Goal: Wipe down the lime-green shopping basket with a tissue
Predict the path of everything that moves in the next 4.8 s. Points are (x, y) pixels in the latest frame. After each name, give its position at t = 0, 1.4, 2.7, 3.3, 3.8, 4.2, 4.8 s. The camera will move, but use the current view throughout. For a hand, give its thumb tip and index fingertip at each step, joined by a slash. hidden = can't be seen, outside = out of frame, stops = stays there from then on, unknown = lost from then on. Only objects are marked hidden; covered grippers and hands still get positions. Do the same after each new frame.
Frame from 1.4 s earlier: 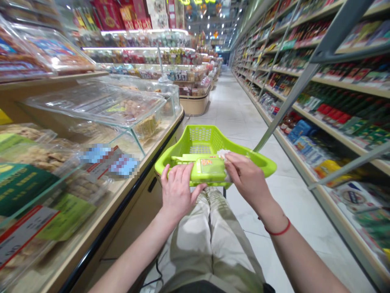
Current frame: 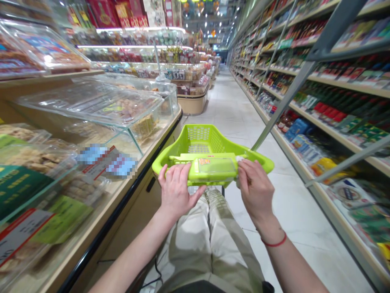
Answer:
white tissue: (239, 162) (216, 155) (214, 156) (221, 165) (226, 159) (221, 160) (214, 158)
right hand: (240, 170)/(236, 163) (207, 168)/(204, 162) (206, 171)/(203, 162) (218, 153)/(215, 153) (226, 172)/(222, 160) (221, 150)/(220, 157) (215, 169)/(210, 159)

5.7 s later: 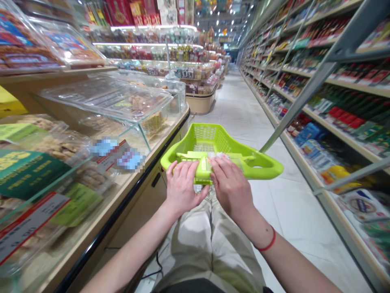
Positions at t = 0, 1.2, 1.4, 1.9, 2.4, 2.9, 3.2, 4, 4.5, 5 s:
white tissue: (214, 157) (199, 153) (200, 160) (201, 160) (194, 161) (198, 163) (203, 165) (203, 166) (171, 164) (207, 167)
left hand: (207, 183)/(199, 162) (202, 183)/(198, 163) (201, 182)/(196, 163) (197, 182)/(193, 162) (197, 180)/(191, 163) (195, 179)/(190, 162) (192, 178)/(188, 161) (177, 173)/(177, 156) (172, 170)/(177, 155) (172, 169)/(177, 156)
right hand: (213, 174)/(210, 161) (202, 160)/(200, 154) (198, 150)/(202, 156) (200, 175)/(194, 162) (193, 154)/(196, 159) (202, 181)/(194, 168) (211, 185)/(200, 172) (215, 185)/(199, 177) (174, 173)/(169, 164) (220, 186)/(205, 178)

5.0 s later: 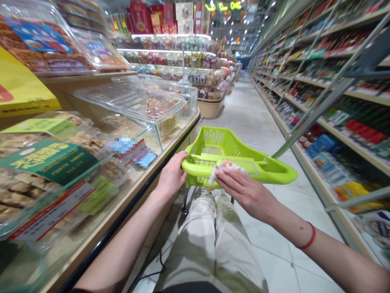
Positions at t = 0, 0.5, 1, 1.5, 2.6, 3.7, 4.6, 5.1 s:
white tissue: (219, 170) (185, 168) (220, 170) (201, 169) (199, 170) (213, 163) (211, 158) (215, 157)
left hand: (184, 170)/(190, 157) (183, 168)/(189, 157) (184, 171)/(190, 158) (183, 170)/(189, 157) (182, 171)/(188, 157) (199, 174)/(196, 162) (208, 177)/(207, 163) (206, 175)/(205, 163)
right hand: (231, 190)/(217, 181) (195, 180)/(184, 174) (233, 187)/(219, 178) (209, 176)/(200, 170) (208, 181)/(198, 174) (212, 158)/(210, 163) (216, 161)/(212, 159) (218, 168)/(214, 158)

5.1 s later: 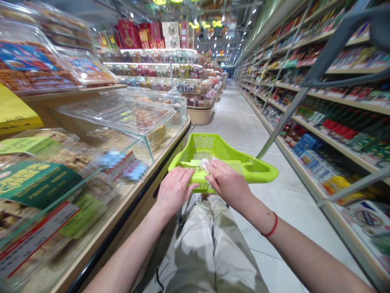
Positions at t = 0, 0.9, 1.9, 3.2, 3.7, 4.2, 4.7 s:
left hand: (197, 183)/(195, 171) (204, 184)/(206, 171) stops
right hand: (208, 176)/(204, 166) (207, 168)/(204, 164) (203, 159)/(207, 166) (205, 161)/(204, 160) (225, 160)/(223, 163) (198, 158)/(200, 164) (232, 162)/(229, 159)

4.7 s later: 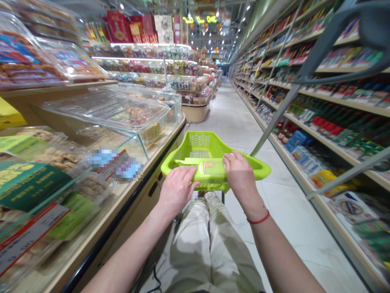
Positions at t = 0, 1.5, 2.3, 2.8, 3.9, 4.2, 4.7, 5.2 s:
white tissue: hidden (212, 173) (236, 172) (255, 174) (257, 167) (253, 163) (246, 171) (259, 170)
right hand: (226, 158)/(223, 156) (213, 185)/(203, 175) (229, 185)/(226, 173) (254, 180)/(250, 169) (261, 162)/(257, 156) (256, 160)/(252, 157) (244, 186)/(242, 172) (267, 167)/(260, 161)

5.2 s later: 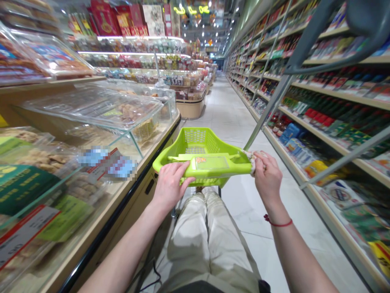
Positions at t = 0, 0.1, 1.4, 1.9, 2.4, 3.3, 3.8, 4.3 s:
white tissue: (252, 163) (247, 162) (224, 159) (235, 160) (231, 161) (223, 160) (192, 164) (208, 169)
right hand: (259, 159)/(253, 154) (254, 162)/(249, 156) (224, 175)/(221, 162) (239, 173)/(237, 162) (234, 175)/(231, 163) (235, 175)/(227, 165) (202, 180)/(191, 173) (229, 181)/(213, 179)

